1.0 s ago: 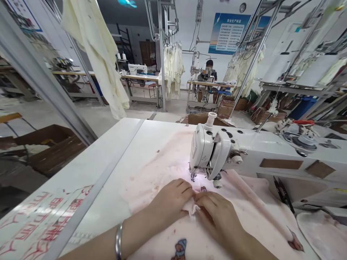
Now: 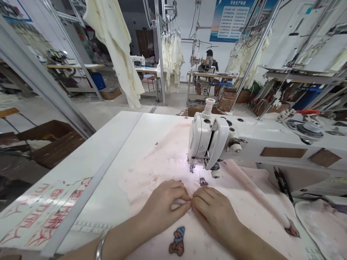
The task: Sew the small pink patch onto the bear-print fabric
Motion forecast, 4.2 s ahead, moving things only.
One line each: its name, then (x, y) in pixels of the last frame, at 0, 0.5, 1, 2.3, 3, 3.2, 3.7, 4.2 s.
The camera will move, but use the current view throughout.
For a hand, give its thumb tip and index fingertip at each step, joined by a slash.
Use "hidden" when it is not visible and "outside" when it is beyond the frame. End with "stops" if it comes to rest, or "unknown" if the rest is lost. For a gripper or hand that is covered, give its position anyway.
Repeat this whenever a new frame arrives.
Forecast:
pink bear-print fabric: (205, 197) (205, 197) (206, 197) (203, 199) (204, 195) (204, 194) (204, 193) (198, 195)
small pink ruffled patch: (174, 183) (174, 183) (175, 183) (171, 185) (174, 179) (175, 177) (174, 176) (170, 177)
left hand: (186, 204)/(189, 207) (182, 204)/(188, 204) (187, 202)/(184, 209) (193, 258)/(203, 249) (188, 191)/(195, 185) (186, 192)/(194, 183) (182, 192)/(192, 180) (177, 191)/(188, 183)
right hand: (197, 201)/(193, 208) (197, 200)/(195, 207) (193, 202)/(192, 209) (195, 207)/(189, 207) (197, 214)/(186, 209) (196, 216)/(187, 209) (193, 218)/(184, 209) (182, 226)/(175, 206)

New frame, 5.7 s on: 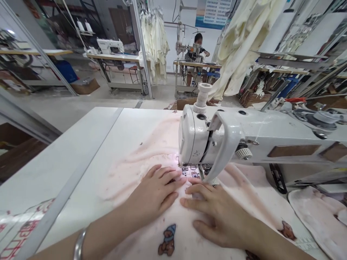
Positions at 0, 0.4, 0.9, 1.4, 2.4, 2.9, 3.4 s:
left hand: (178, 192)/(187, 185) (179, 198)/(190, 196) (178, 199)/(188, 196) (176, 200)/(186, 196) outside/(202, 244) outside (183, 195)/(189, 190)
right hand: (196, 225)/(181, 208) (199, 194)/(188, 189) (195, 204)/(183, 201) (197, 210)/(185, 206) (186, 202)/(183, 206) (191, 205)/(184, 205) (194, 204)/(185, 202)

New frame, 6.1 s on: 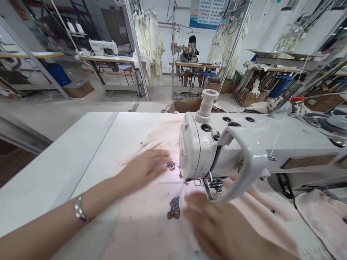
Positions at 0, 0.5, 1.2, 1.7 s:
small pink ruffled patch: (164, 165) (170, 217) (170, 213) (167, 215)
left hand: (165, 173)/(170, 171) (183, 211)/(188, 194) (179, 206)/(186, 192) (143, 183)/(147, 169)

